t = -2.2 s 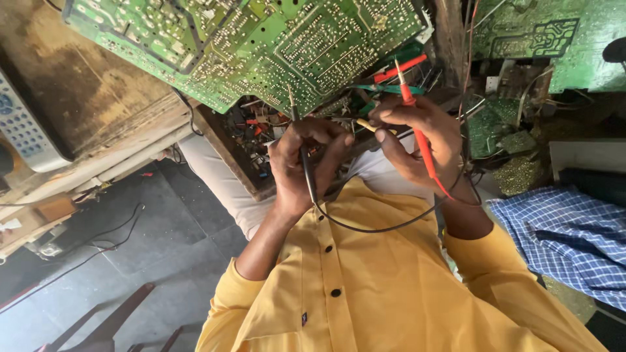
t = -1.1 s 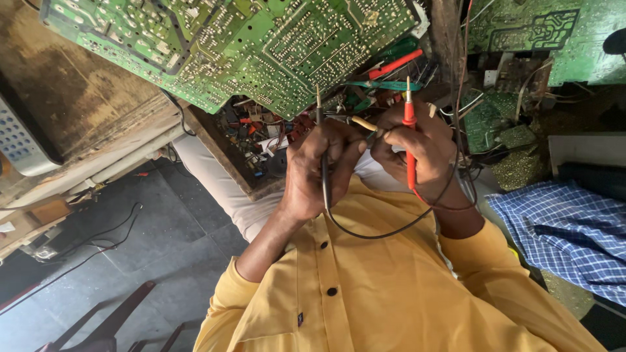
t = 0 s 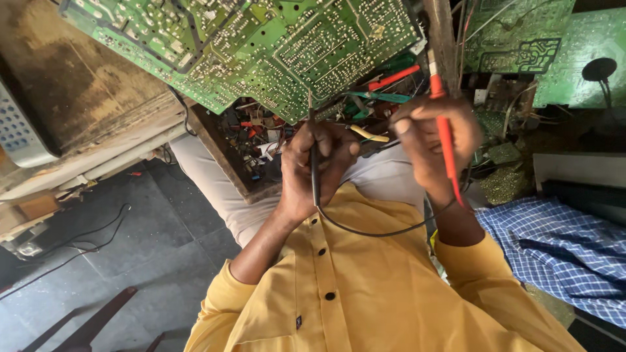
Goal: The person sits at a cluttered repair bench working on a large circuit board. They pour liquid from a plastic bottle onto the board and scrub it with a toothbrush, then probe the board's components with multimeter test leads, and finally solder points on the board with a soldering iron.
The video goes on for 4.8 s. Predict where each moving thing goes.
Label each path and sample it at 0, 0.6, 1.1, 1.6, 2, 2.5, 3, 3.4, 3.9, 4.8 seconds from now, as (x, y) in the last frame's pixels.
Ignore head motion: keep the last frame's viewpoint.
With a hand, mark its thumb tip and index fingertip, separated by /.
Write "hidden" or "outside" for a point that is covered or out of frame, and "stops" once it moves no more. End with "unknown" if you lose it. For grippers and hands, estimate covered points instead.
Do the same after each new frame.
red multimeter probe: (443, 127) (433, 123) (432, 123) (425, 135) (432, 130) (407, 139) (432, 132) (427, 135) (430, 135) (434, 128)
black multimeter probe: (314, 158) (315, 154) (319, 155) (327, 159) (327, 153) (333, 153) (326, 146) stops
left hand: (353, 147)/(325, 150) (357, 143)/(327, 145) (356, 144)/(332, 146) (379, 150)/(346, 144) (363, 137)/(344, 139) (365, 138)/(349, 140) (363, 133)/(343, 134) stops
right hand: (400, 123)/(418, 115) (394, 127)/(409, 109) (394, 125)/(410, 111) (386, 131)/(401, 120) (393, 125)/(415, 116) (385, 133)/(384, 130) (396, 127)/(406, 118) (391, 131)/(399, 122) (389, 135)/(401, 119) (392, 128)/(405, 111)

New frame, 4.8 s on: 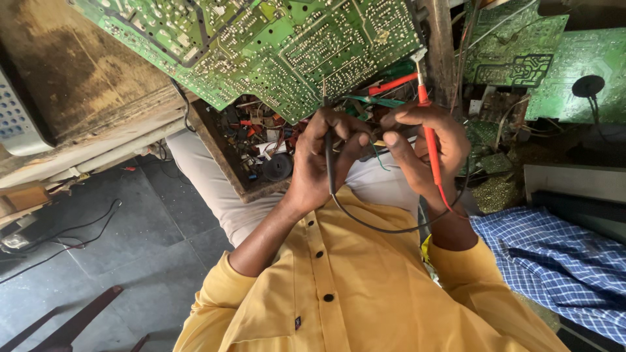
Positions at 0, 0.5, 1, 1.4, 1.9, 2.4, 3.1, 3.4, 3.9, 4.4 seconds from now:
red multimeter probe: (429, 134) (425, 138) (420, 144) (410, 146) (408, 149) (439, 134) (433, 133) (426, 133) (416, 140) (410, 147)
black multimeter probe: (329, 147) (326, 148) (330, 150) (339, 151) (338, 154) (323, 163) hidden hidden hidden hidden
thin green wire piece: (377, 154) (377, 151) (373, 157) (379, 149) (386, 139) (392, 130) hidden hidden hidden hidden
left hand: (363, 138)/(344, 135) (361, 135)/(340, 136) (364, 140)/(346, 138) (372, 147)/(354, 137) (367, 153)/(355, 141) (335, 161)/(339, 126) (390, 137)/(387, 113) (377, 137)/(374, 124) (379, 144)/(367, 142) (375, 151)/(371, 144)
right hand: (389, 133)/(403, 117) (382, 133)/(402, 125) (378, 139)/(389, 131) (389, 135)/(387, 135) (389, 150)/(392, 148) (413, 123)/(417, 128) (394, 124)/(417, 125) (391, 123)/(410, 130) (397, 135)/(402, 138) (394, 139)/(397, 146)

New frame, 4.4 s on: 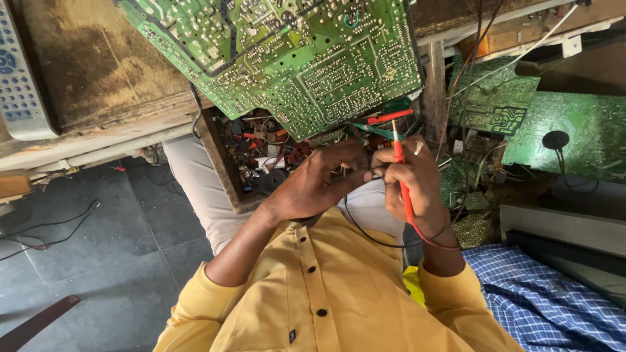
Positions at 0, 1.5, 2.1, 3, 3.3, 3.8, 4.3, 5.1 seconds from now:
left hand: (370, 176)/(367, 170) (362, 180)/(356, 180) (359, 180)/(346, 175) (363, 172)/(367, 163) (362, 170)/(358, 165) (360, 169)/(362, 161) stops
right hand: (388, 167)/(390, 174) (390, 164)/(395, 171) (394, 166)/(398, 174) (397, 157)/(396, 166) (386, 152)/(392, 163) stops

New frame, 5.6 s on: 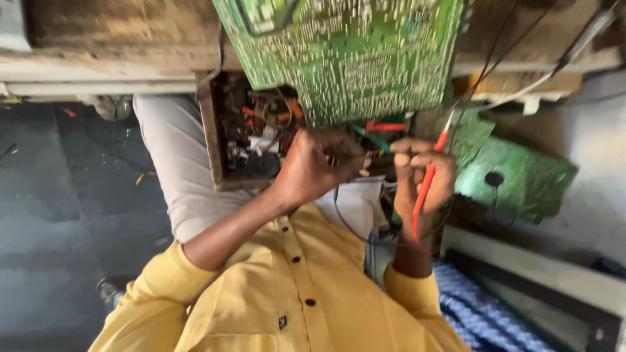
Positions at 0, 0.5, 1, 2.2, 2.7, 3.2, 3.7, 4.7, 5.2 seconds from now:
red multimeter probe: (430, 171) (417, 180) (491, 108) (508, 169) (505, 169) (505, 168) (504, 168) (486, 88) (405, 148)
small round flux tin: hidden hidden outside (459, 129) (454, 128) (453, 128) (453, 129) (471, 46) (457, 32)
left hand: (360, 161)/(357, 157) (370, 166)/(364, 161) (364, 164)/(361, 157) (436, 127)/(427, 126) (425, 122)/(417, 121) (432, 120)/(423, 119) (436, 121)/(428, 119) (418, 128)/(408, 132) (406, 131)/(400, 134)
right hand: (397, 153)/(418, 158) (378, 160)/(403, 164) (459, 67)/(486, 59) (449, 147)/(497, 139) (444, 148)/(492, 139) (443, 149)/(491, 140) (442, 151)/(490, 141) (465, 44)/(498, 30) (406, 128)/(426, 100)

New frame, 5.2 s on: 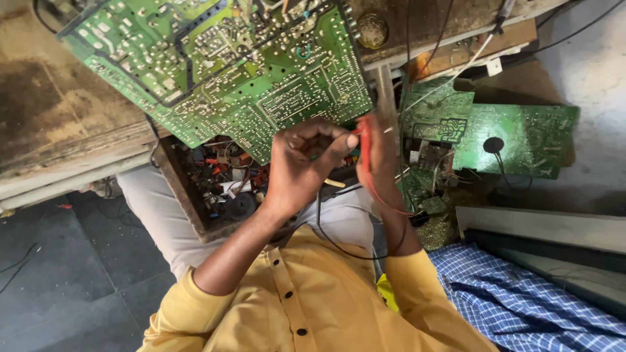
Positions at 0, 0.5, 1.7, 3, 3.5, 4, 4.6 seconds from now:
white-handled soldering iron: (506, 8) (506, 8) hidden (506, 32) (503, 32) (490, 32) (491, 35)
left hand: (350, 140)/(348, 143) (334, 146)/(330, 147) (323, 145)/(322, 138) stops
right hand: (366, 129)/(375, 97) (396, 186)/(387, 161) unknown

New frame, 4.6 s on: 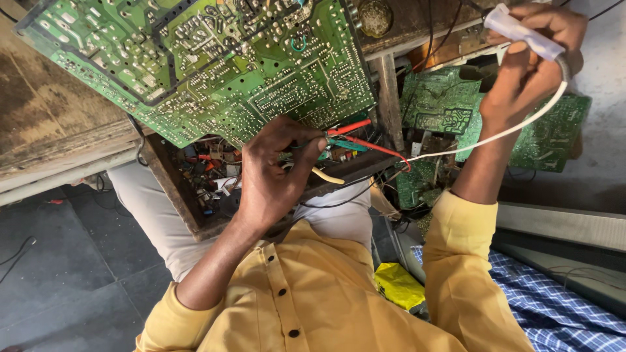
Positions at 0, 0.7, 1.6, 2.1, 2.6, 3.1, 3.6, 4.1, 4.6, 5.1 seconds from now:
red multimeter probe: (368, 145) (368, 145) (368, 145) (368, 145) (368, 145) (368, 145) (368, 145) (368, 145) (368, 145) (389, 163)
white-handled soldering iron: (509, 25) (465, 178) (451, 180) (449, 180) (451, 186) (452, 185) (455, 179) (543, 106) (428, 112) (445, 115)
left hand: (320, 143)/(318, 136) (324, 141)/(320, 141) (323, 150)/(320, 151) (324, 151)/(321, 151) (324, 151)/(322, 148) (326, 152)/(322, 151) (329, 154)/(323, 155) (330, 154)/(325, 154) (365, 169)/(359, 163) (369, 171)/(366, 167)
right hand: (520, 43)/(529, 22) (509, 215)/(514, 185) (487, 206)/(481, 181) (487, 203)/(480, 182) (487, 208)/(479, 187) (489, 205)/(483, 187) (492, 200)/(488, 181) (541, 149)/(568, 121) (399, 174)/(421, 142) (396, 167)/(437, 150)

